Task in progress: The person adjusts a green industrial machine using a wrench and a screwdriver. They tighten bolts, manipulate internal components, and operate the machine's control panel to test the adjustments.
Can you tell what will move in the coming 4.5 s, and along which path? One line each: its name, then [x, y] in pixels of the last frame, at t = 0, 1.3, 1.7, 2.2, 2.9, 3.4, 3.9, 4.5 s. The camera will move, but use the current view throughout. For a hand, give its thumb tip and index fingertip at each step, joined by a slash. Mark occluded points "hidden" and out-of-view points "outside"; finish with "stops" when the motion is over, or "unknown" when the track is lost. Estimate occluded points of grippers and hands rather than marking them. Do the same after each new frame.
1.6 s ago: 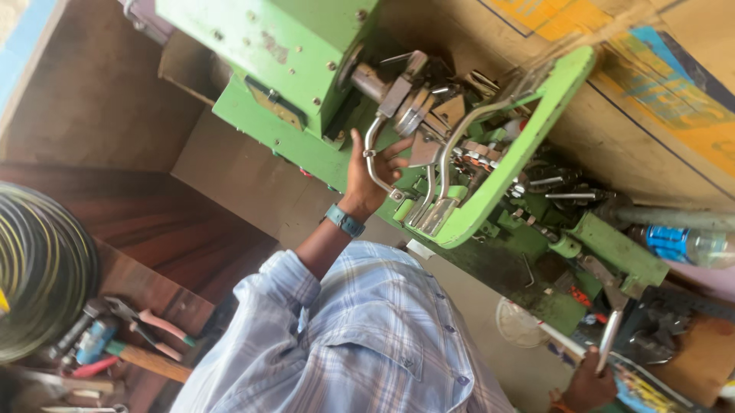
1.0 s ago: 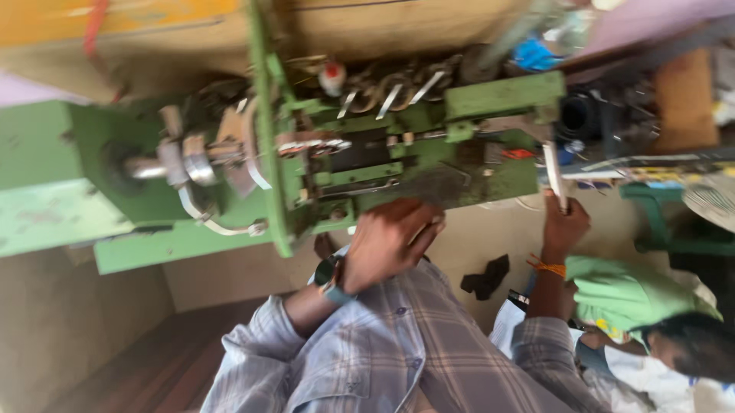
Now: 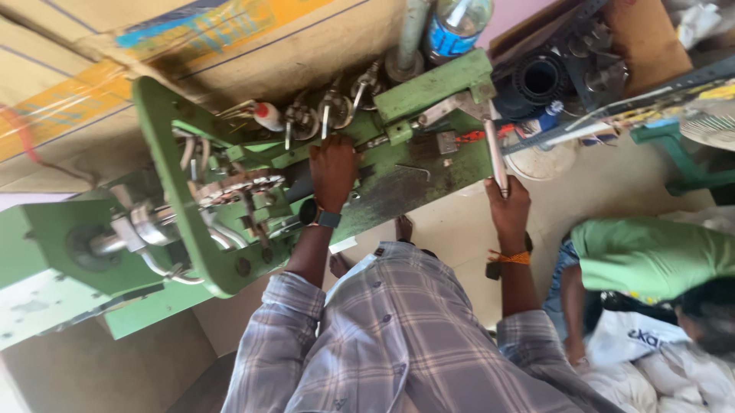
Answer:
steel lever handle: [496, 156] [471, 181] stops
rotating curved steel winding arm: [161, 271] [161, 271] [161, 271] [161, 271] [199, 244] stops
left hand: [354, 152]/[346, 148] [266, 234]/[280, 225] [308, 304]/[313, 299] [263, 260]/[250, 241] [263, 238]/[263, 223] [261, 208]/[262, 203] [262, 198]/[264, 190] [265, 203]/[268, 200]
right hand: [488, 184]/[496, 187] [358, 217]/[354, 213] [324, 249]/[322, 248] [301, 214]/[305, 210] [350, 191]/[352, 189] [346, 176]/[347, 180] [261, 204]/[249, 188] [269, 212]/[258, 205]

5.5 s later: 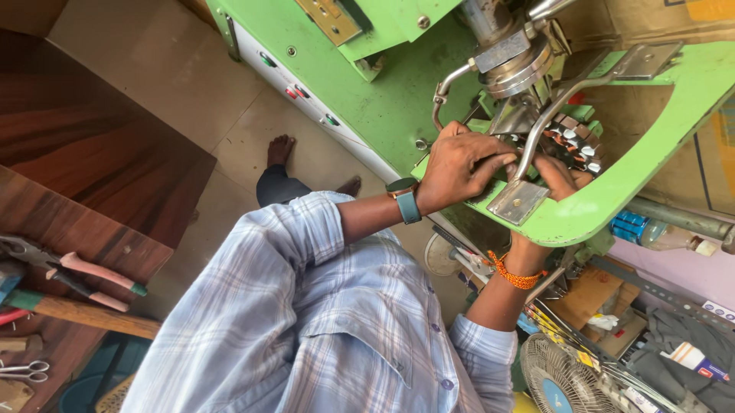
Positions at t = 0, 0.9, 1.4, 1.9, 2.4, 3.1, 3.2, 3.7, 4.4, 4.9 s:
steel ring wrench: hidden hidden [515, 214] [515, 214] [515, 214] [515, 214] [515, 214] [515, 214] [515, 214] [489, 200]
rotating curved steel winding arm: [440, 98] [411, 102] [437, 80] [418, 80] [420, 83] [423, 87] [421, 88] [392, 78] [425, 0] [432, 59]
left hand: [506, 159]/[509, 151] outside [398, 111]/[405, 102] [444, 175]/[441, 147] [426, 181]/[454, 146] [426, 181]/[453, 163] [429, 179]/[452, 159] [412, 150]/[440, 119] outside [398, 114]/[413, 96]
right hand: [503, 167]/[525, 150] [622, 177]/[613, 188] [526, 190]/[528, 194] [513, 189]/[515, 190] [493, 199]/[497, 197] [440, 200]/[442, 193] [424, 194]/[425, 187] [485, 177]/[490, 171] [455, 185]/[462, 182] [418, 181]/[427, 169]

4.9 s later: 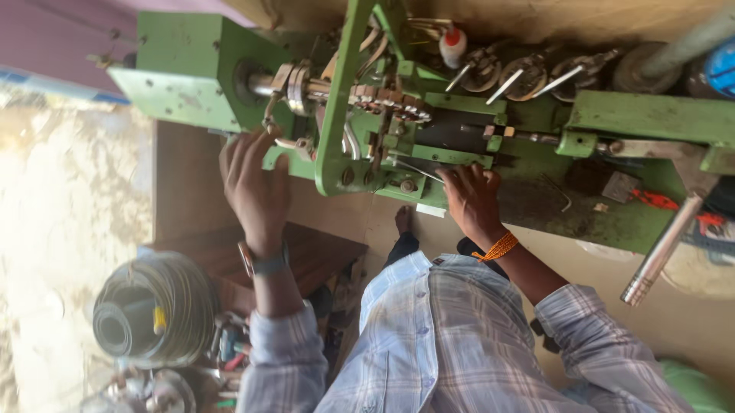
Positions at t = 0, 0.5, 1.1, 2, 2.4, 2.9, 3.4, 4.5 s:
steel ring wrench: [423, 172] [447, 202] [321, 258] [346, 237] [435, 189] [495, 184] [507, 141] [369, 189]
rotating curved steel winding arm: [271, 124] [288, 133] [295, 137] stops
left hand: [283, 162]/[276, 149] [346, 176]/[341, 148] [365, 138]/[375, 113] [403, 132]/[416, 147] [360, 160]/[399, 151] [333, 172]/[369, 156] [311, 153]/[354, 151] [305, 156]/[343, 137]
right hand: [447, 186]/[442, 172] [486, 215]/[480, 208] [401, 254]/[422, 219] [411, 254]/[435, 231] [460, 187]/[460, 180] [496, 195]/[497, 185] [493, 168]/[503, 142] [379, 186]/[367, 189]

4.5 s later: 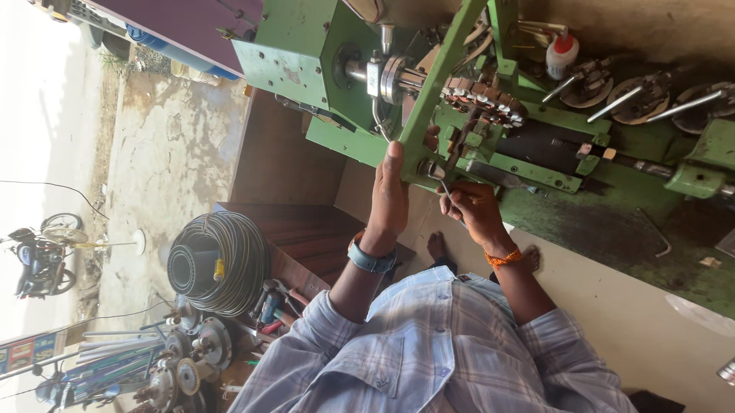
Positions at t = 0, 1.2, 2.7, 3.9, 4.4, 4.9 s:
steel ring wrench: [447, 189] [562, 268] [692, 159] [478, 262] [484, 262] [526, 259]
left hand: [390, 145]/[429, 135] [338, 190]/[364, 196] [449, 329]/[462, 332] [513, 161]/[516, 178] [515, 162]/[509, 180] [515, 161]/[527, 170]
right hand: [452, 192]/[438, 193] [576, 254]/[556, 241] [687, 161]/[693, 149] [482, 246]/[483, 226] [457, 286]/[489, 266] [543, 273]/[525, 259]

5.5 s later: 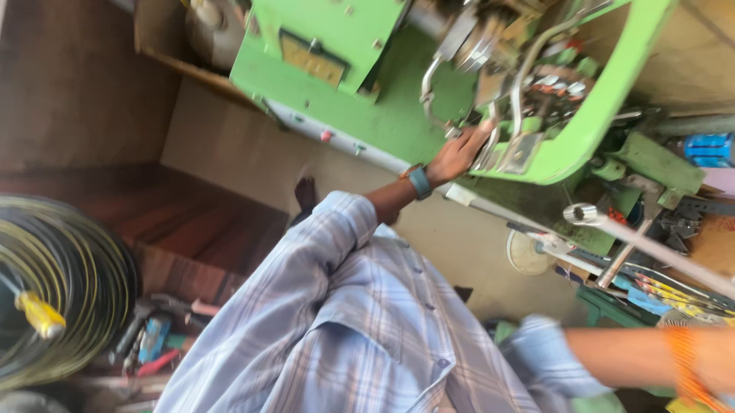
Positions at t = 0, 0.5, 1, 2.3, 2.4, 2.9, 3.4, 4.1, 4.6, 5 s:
steel ring wrench: [655, 249] [535, 140] [504, 146] [429, 176] [419, 183] [455, 216] [525, 269] [504, 167] stops
rotating curved steel winding arm: [426, 96] [426, 96] [426, 96] [426, 96] [426, 96] [426, 96] [426, 96] [427, 73] [426, 68] [422, 72]
left hand: [485, 125]/[489, 132] [501, 115]/[498, 141] [494, 119]/[492, 140] [443, 94]/[447, 110] [446, 99]/[451, 114] [459, 104]/[460, 112] [450, 154]/[451, 145] outside [457, 116]/[458, 97] [465, 140]/[464, 109]
right hand: outside [712, 23]/[656, 88] [589, 122]/[571, 139] [443, 206]/[435, 199] [420, 208]/[416, 200] [440, 265]/[437, 249] [516, 312]/[524, 297] [521, 185]/[520, 171] [679, 125]/[672, 118] unknown

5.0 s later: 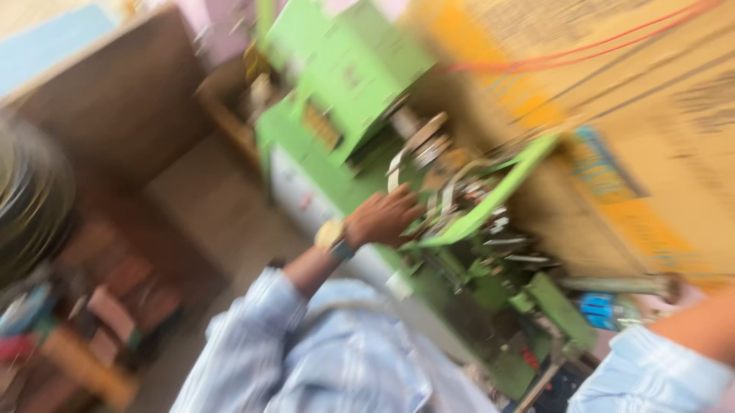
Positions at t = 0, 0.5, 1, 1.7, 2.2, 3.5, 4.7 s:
steel lever handle: [537, 388] hidden hidden [530, 394] [529, 389] [527, 409] [539, 355]
rotating curved steel winding arm: [394, 172] [392, 172] [390, 176] [379, 176] [379, 176] [379, 176] [411, 192]
left hand: [413, 237]/[418, 213] [399, 234]/[419, 209] [400, 234]/[416, 212] [471, 284]/[492, 266] [464, 268]/[489, 260] [469, 274]/[474, 274] [480, 113]/[483, 101]

